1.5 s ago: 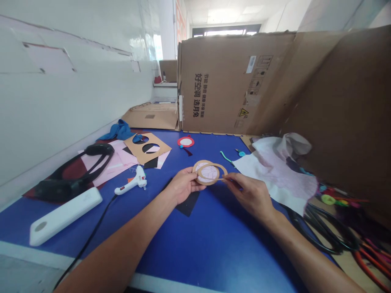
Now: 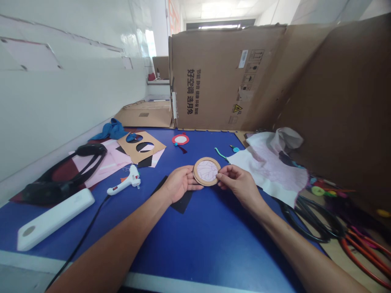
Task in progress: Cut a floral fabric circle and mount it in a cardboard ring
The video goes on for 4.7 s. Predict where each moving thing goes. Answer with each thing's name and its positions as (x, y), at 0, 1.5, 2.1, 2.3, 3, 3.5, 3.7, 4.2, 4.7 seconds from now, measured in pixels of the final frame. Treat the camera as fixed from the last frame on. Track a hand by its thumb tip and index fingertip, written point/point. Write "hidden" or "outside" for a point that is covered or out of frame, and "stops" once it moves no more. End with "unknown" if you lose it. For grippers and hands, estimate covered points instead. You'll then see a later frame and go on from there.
left hand: (194, 169)/(200, 169) (203, 173)/(200, 174) (202, 174)/(201, 174) (202, 174)/(202, 174) (204, 176)/(204, 175) (203, 178)/(206, 175) (205, 179)/(207, 176) (208, 179)/(208, 176) (205, 176)/(202, 175)
right hand: (215, 173)/(220, 175) (215, 171)/(216, 175) (215, 171)/(215, 177) (215, 171)/(215, 177) (211, 175)/(216, 180) (213, 174)/(216, 180) (211, 178)/(215, 179) (212, 177)/(216, 181) (209, 181)/(211, 179)

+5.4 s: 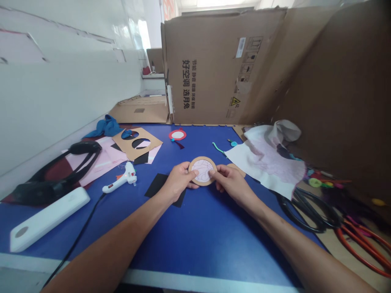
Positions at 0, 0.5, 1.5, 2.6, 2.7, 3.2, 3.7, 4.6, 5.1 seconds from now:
brown cardboard ring: (202, 171) (205, 175) (210, 169) (208, 173) stops
floral fabric circle with cardboard backing: (202, 171) (205, 175) (210, 169) (208, 173) stops
left hand: (202, 171)/(199, 169) (206, 175)/(203, 172) (202, 166)/(204, 162) (204, 170)/(203, 174) (203, 171)/(203, 174) (202, 171)/(203, 175) stops

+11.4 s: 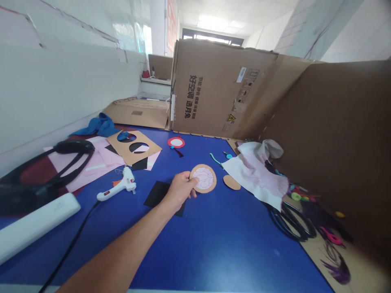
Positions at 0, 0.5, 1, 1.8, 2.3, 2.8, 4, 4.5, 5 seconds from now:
brown cardboard ring: (203, 178) (203, 178) (202, 176) (199, 173) (200, 174) (201, 176) (196, 181) (197, 185) (198, 187)
left hand: (197, 179)/(198, 182) (199, 179)/(198, 182) (197, 177)/(197, 180) (195, 173)/(194, 176) (198, 174)/(196, 176) (201, 173)/(196, 174) (195, 176)/(193, 173) (198, 178)/(196, 175) (200, 179)/(197, 176)

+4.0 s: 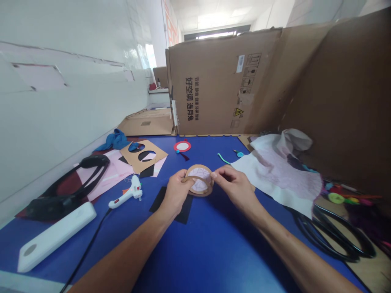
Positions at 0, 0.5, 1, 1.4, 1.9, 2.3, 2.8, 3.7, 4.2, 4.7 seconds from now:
right hand: (212, 172)/(212, 180) (207, 175)/(210, 175) (207, 175)/(212, 182) (209, 177)/(211, 182) (208, 181)/(211, 188) (210, 178)/(214, 186) (212, 176)/(219, 183) (209, 178)/(214, 184) stops

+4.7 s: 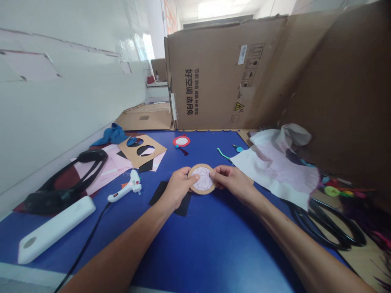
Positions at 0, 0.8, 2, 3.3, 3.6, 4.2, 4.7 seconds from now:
right hand: (208, 173)/(215, 180) (208, 172)/(214, 180) (207, 172)/(212, 179) (207, 172)/(215, 179) (207, 173)/(214, 180) (206, 173)/(211, 180) (203, 181)/(205, 178)

